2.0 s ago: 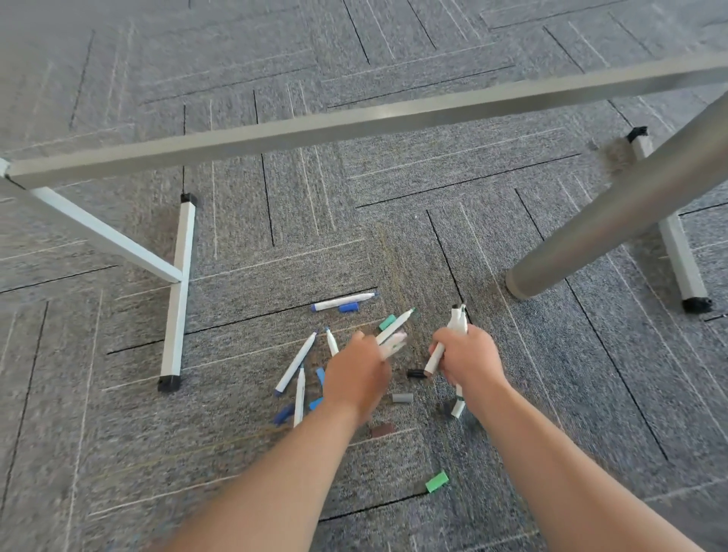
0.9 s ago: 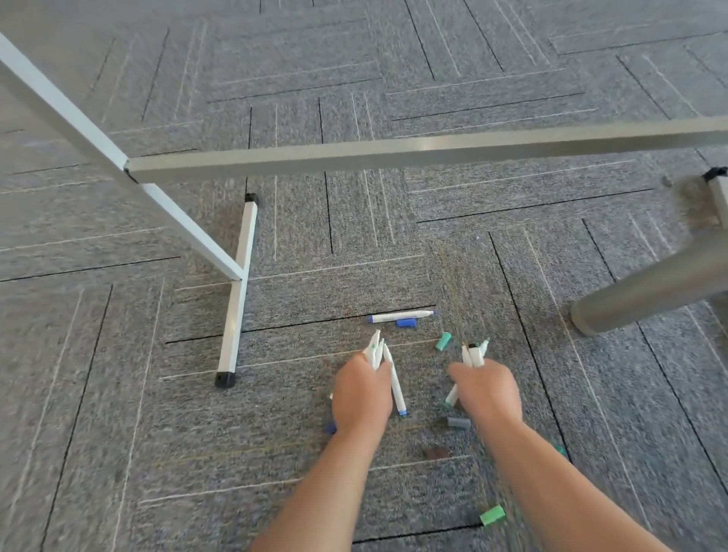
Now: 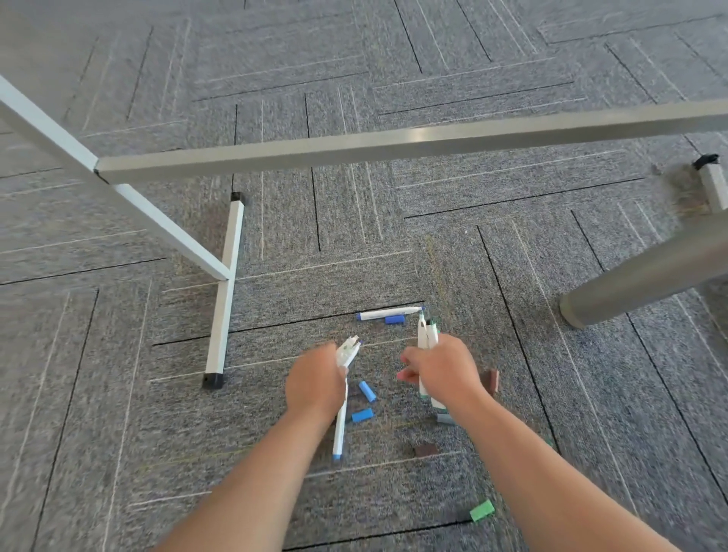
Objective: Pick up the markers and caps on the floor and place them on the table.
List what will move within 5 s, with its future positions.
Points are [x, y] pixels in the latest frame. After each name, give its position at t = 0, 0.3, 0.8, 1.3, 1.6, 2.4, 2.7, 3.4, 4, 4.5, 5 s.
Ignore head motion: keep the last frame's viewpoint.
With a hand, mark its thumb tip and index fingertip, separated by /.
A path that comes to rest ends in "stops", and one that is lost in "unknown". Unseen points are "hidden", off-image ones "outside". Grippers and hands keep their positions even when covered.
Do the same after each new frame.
bunch of white uncapped markers: [345, 355] [343, 344] [319, 304] [316, 305] [315, 346] [353, 364] [435, 172] hidden hidden hidden hidden
small bunch of white uncapped markers: [428, 347] [414, 330] [378, 305] [384, 349] [397, 353] [441, 368] [649, 214] hidden hidden hidden hidden
white marker with royal blue end: [389, 313] [389, 313] [374, 313] [379, 351] [388, 350] [427, 357] [603, 159] hidden hidden hidden hidden
left hand: [340, 360]/[335, 371] [339, 352]/[337, 361] [340, 307]/[339, 303] [339, 305]/[337, 312] [332, 350]/[328, 354] [359, 382]/[355, 387] [476, 200]/[501, 285] unknown
right hand: [411, 348]/[412, 355] [402, 335]/[402, 349] [402, 317]/[391, 307] [396, 355]/[395, 353] [384, 361]/[394, 374] [418, 373]/[423, 386] [535, 198]/[546, 276] unknown

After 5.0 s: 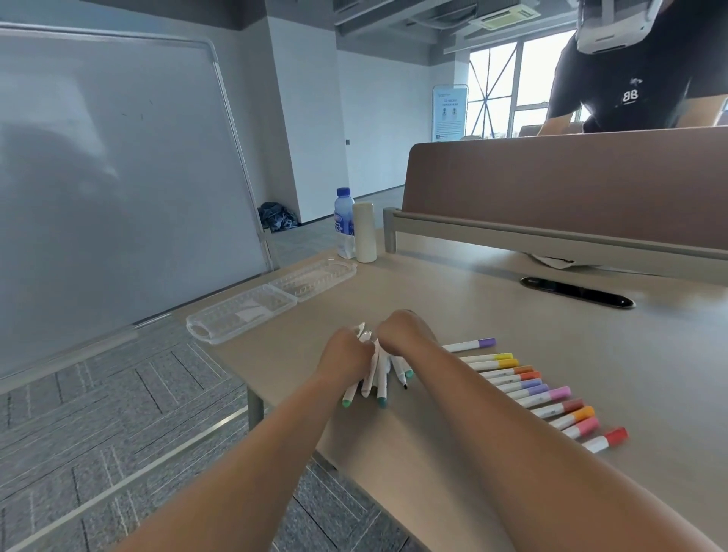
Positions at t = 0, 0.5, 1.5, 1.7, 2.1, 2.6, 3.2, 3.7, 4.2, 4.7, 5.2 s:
left hand: [365, 344]/[365, 338] [362, 347]/[359, 335] outside outside outside outside outside outside outside outside outside
right hand: [395, 333]/[389, 343] [400, 333]/[407, 347] [95, 531]/[99, 534] outside outside outside outside outside outside outside outside

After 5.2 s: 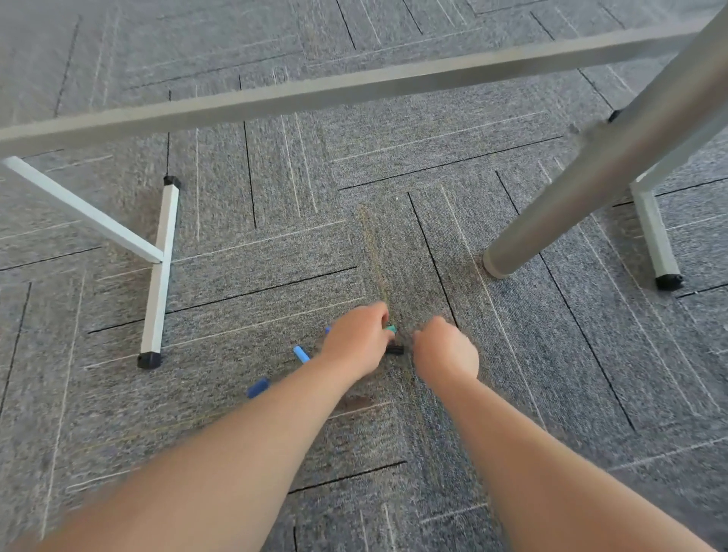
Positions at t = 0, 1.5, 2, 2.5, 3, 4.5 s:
black cap: [395, 349] [384, 383] [392, 381] hidden hidden hidden
left hand: [389, 325]/[382, 322] [356, 398]/[351, 399] [344, 370]/[345, 375] [245, 379]/[251, 391] [243, 373]/[240, 363] [292, 340]/[282, 346]
right hand: [425, 339]/[436, 335] [385, 375]/[381, 387] [392, 374]/[381, 380] [309, 370]/[324, 394] [306, 380]/[295, 364] [334, 336]/[333, 322]

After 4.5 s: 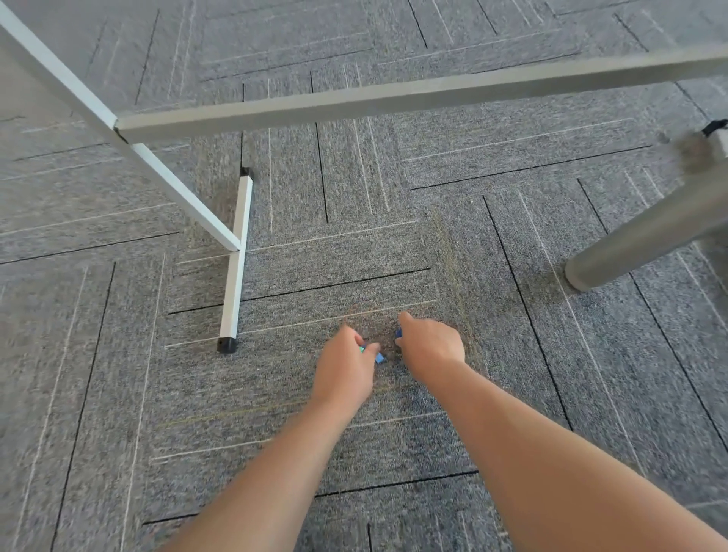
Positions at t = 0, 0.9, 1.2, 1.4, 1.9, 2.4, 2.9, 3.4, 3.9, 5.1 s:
royal blue cap: [398, 332] [511, 247] hidden hidden hidden hidden hidden hidden hidden hidden
light blue cap: [377, 356] [431, 225] hidden hidden hidden hidden hidden hidden hidden hidden
left hand: [374, 338]/[363, 343] [460, 220]/[464, 232] unknown
right hand: [410, 337]/[408, 323] [499, 238]/[492, 251] unknown

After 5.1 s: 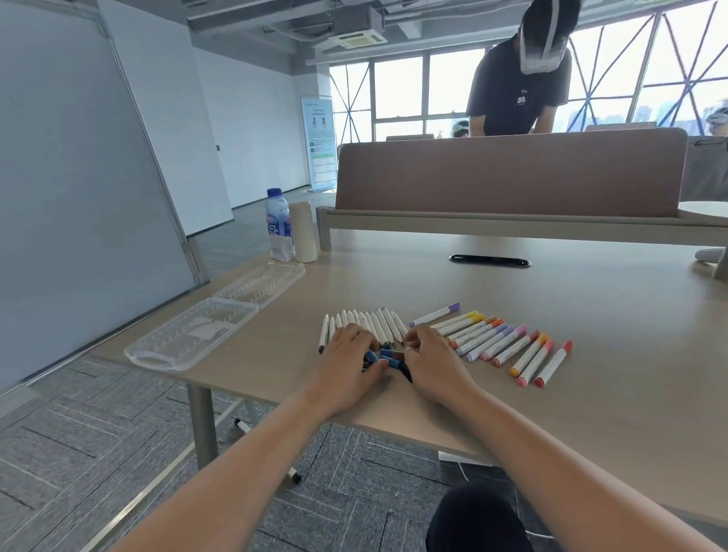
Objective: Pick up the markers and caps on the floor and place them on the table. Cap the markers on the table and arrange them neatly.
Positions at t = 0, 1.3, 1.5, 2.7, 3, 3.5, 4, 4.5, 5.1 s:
white marker with mint green end: hidden [403, 331] [401, 330] [385, 309] [387, 309] [383, 304] [379, 318] [378, 321] [376, 316]
mint green cap: hidden [361, 372] [361, 372] [361, 372] [366, 369] [351, 299] [348, 292] [353, 296] [356, 287]
left hand: [387, 359]/[377, 352] [344, 315]/[356, 312] [347, 322]/[353, 320] [356, 364]/[359, 360] [364, 366]/[365, 363] [343, 307]/[348, 303] [337, 296]/[344, 286] [341, 292]/[353, 285] [350, 283]/[352, 282]
right hand: [409, 346]/[404, 338] [401, 325]/[411, 330] [404, 326]/[410, 328] [375, 319]/[386, 322] [376, 317]/[388, 320] [374, 310]/[384, 313] [371, 321]/[370, 319] [370, 318]/[365, 322] [376, 311]/[362, 308]

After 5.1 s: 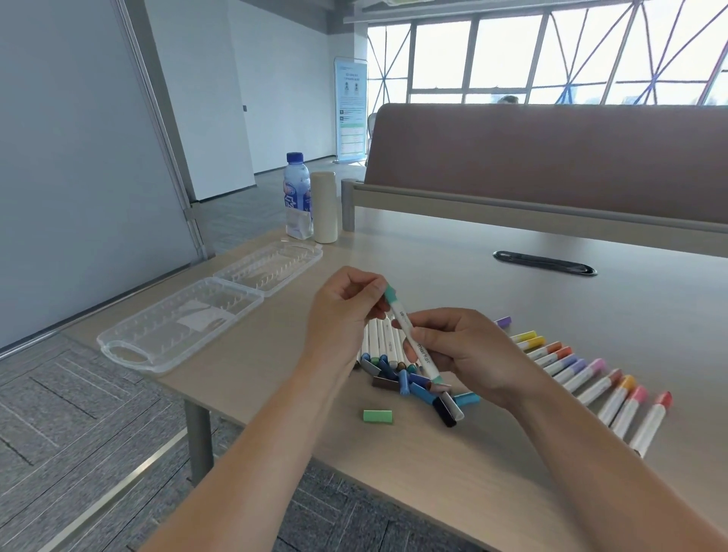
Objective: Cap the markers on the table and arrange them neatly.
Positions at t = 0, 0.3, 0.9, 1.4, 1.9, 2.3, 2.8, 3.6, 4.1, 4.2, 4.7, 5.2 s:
white marker with mint green end: [412, 335] [413, 329] [434, 318] [429, 332] [432, 338] stops
white marker with black end: [415, 341] [415, 341] [415, 341] [415, 341] [413, 329] [429, 305] [439, 329] [429, 324] [437, 308] [437, 307] [432, 305] [431, 309]
mint green cap: [389, 294] [395, 288] [420, 290] [417, 309] stops
left hand: [380, 285]/[384, 286] [384, 278]/[390, 277] [367, 312]/[380, 317] [354, 312]/[369, 319] [350, 314]/[365, 322] [355, 310]/[371, 319] [361, 321]/[370, 333] [393, 356]/[399, 357] [424, 364]/[428, 366] [414, 358]/[419, 356] [381, 358]/[384, 360] [378, 361]/[371, 360]
right hand: [412, 328]/[395, 324] [413, 321]/[397, 313] [433, 315]/[437, 327] [420, 333]/[430, 335] [415, 324]/[428, 328] [428, 308]/[425, 316] [434, 317]/[416, 313] [419, 323]/[414, 316] [428, 317]/[423, 318] [426, 316]/[422, 319] [437, 298]/[414, 318] [432, 302]/[413, 323]

